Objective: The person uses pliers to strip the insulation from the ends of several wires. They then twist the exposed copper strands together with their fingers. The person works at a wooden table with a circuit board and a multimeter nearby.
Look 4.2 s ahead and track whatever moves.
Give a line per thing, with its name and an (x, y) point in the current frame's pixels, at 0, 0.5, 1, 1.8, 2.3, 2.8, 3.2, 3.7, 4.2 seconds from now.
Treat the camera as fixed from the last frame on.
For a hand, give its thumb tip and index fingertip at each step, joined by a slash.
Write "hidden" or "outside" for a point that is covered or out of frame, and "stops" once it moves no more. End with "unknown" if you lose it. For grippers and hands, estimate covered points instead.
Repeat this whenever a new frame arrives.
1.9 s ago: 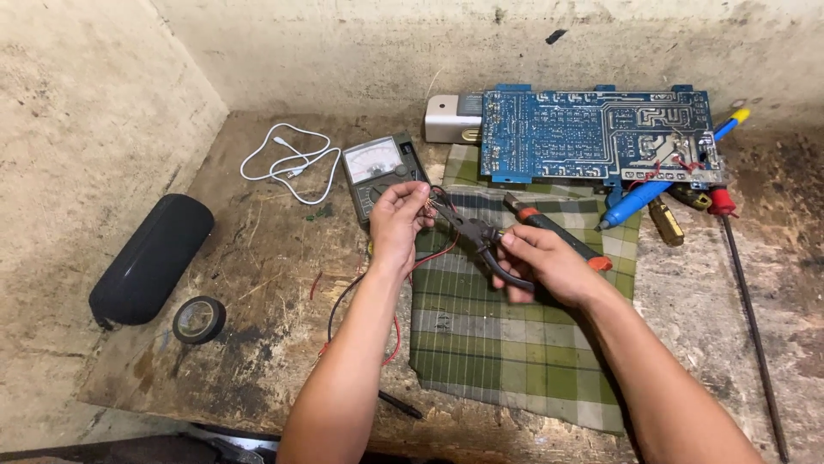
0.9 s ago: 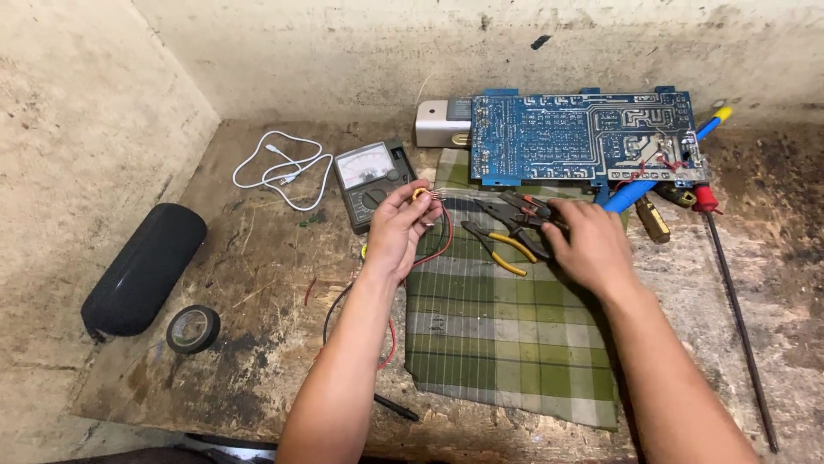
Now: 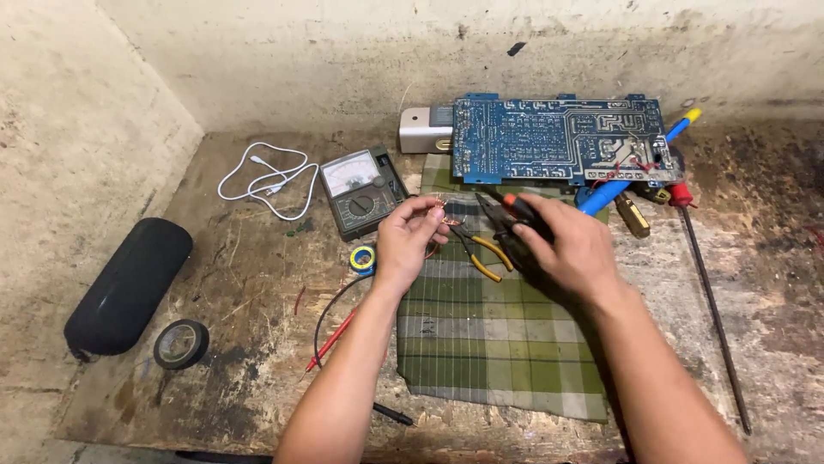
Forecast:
small yellow component with copper wire ends: (445, 215) (458, 227) (455, 221) (448, 220) stops
black and orange utility knife: (529, 217) (503, 219) (505, 217) (502, 217) (522, 204) (509, 208) (511, 214) (512, 210) (499, 214)
left hand: (439, 212)/(438, 201) (453, 220)/(455, 210) (450, 219)/(450, 208) (441, 215)/(444, 208) stops
right hand: (518, 229)/(522, 196) (496, 235)/(494, 205) (494, 233)/(494, 203) (491, 232)/(490, 203) (509, 217)/(511, 185) (497, 220)/(496, 190) (501, 227)/(498, 199) (499, 223)/(496, 190) (489, 227)/(488, 197)

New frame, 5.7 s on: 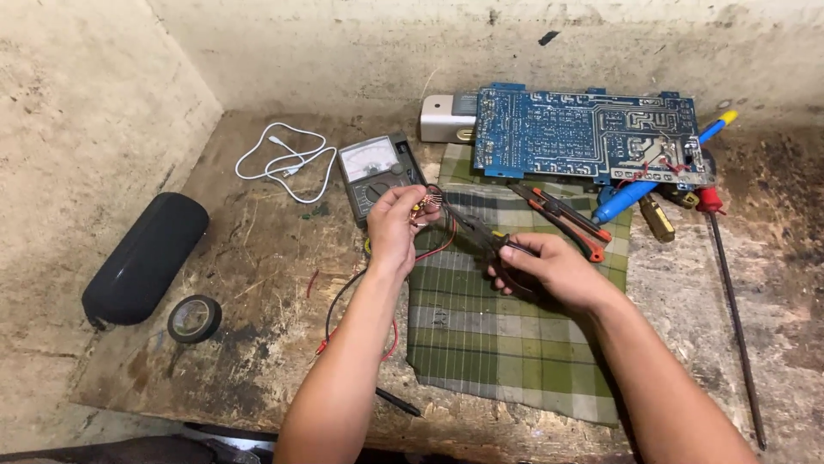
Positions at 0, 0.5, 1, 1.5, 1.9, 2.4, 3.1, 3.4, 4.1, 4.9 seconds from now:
left hand: (421, 190)/(421, 190) (421, 190)/(422, 190) (428, 193)/(427, 192) (434, 194)/(432, 195) (434, 195)/(432, 194) (436, 199)/(436, 198) (438, 201)/(436, 200) (438, 200)/(436, 201) stops

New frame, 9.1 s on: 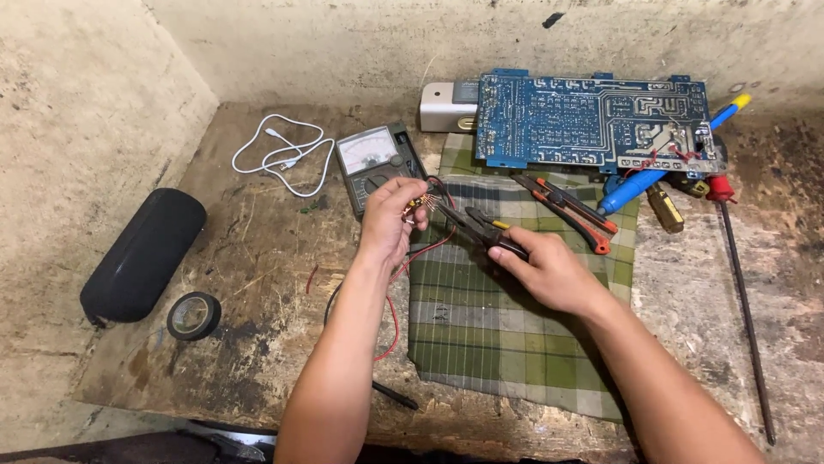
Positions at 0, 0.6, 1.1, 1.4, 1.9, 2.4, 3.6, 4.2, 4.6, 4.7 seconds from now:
small yellow component with copper wire ends: (418, 202) (420, 207) (416, 203) (419, 203) (421, 193) (434, 185) (491, 215) (497, 234) stops
dark-handled long-nose pliers: (489, 237) (488, 239) (482, 238) (491, 234) (506, 235) (526, 244) stops
black and orange utility knife: (570, 211) (570, 211) (570, 211) (570, 211) (570, 211) (570, 211) (568, 213) (552, 225) (547, 223) (546, 222)
left hand: (423, 185)/(423, 185) (431, 189)/(429, 188) (422, 184)/(422, 183) (423, 185)/(423, 184) (418, 178)/(418, 176) (429, 182)/(422, 168) (489, 211)/(486, 202) (496, 225)/(493, 216) (495, 226)/(492, 228) unknown
right hand: (494, 255)/(497, 258) (494, 253)/(500, 258) (483, 253)/(493, 257) (493, 252)/(499, 259) (507, 245)/(523, 242) (550, 385)/(517, 384) (563, 236)/(562, 192) (550, 238)/(548, 204) unknown

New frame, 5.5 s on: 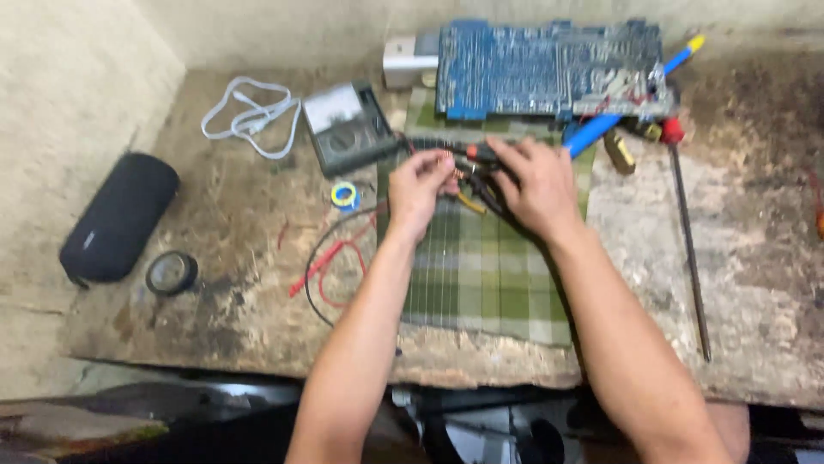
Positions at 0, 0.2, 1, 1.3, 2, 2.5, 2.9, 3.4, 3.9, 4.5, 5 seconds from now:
small yellow component with copper wire ends: (457, 170) (453, 169) (450, 156) (435, 149) stops
black and orange utility knife: (492, 159) (497, 155) (508, 148) (506, 154) (497, 163) (497, 164) (492, 169) (501, 160) (495, 167) stops
left hand: (451, 160)/(446, 153) (449, 159)/(445, 152) (446, 154)/(444, 145) (446, 153)/(435, 139) stops
right hand: (498, 177)/(489, 144) (500, 171)/(494, 140) (511, 167)/(506, 136) (511, 168)/(505, 139) (494, 176)/(491, 139) (491, 179)/(487, 142) (487, 187)/(481, 150) (495, 176)/(493, 137) (489, 184)/(485, 148) stops

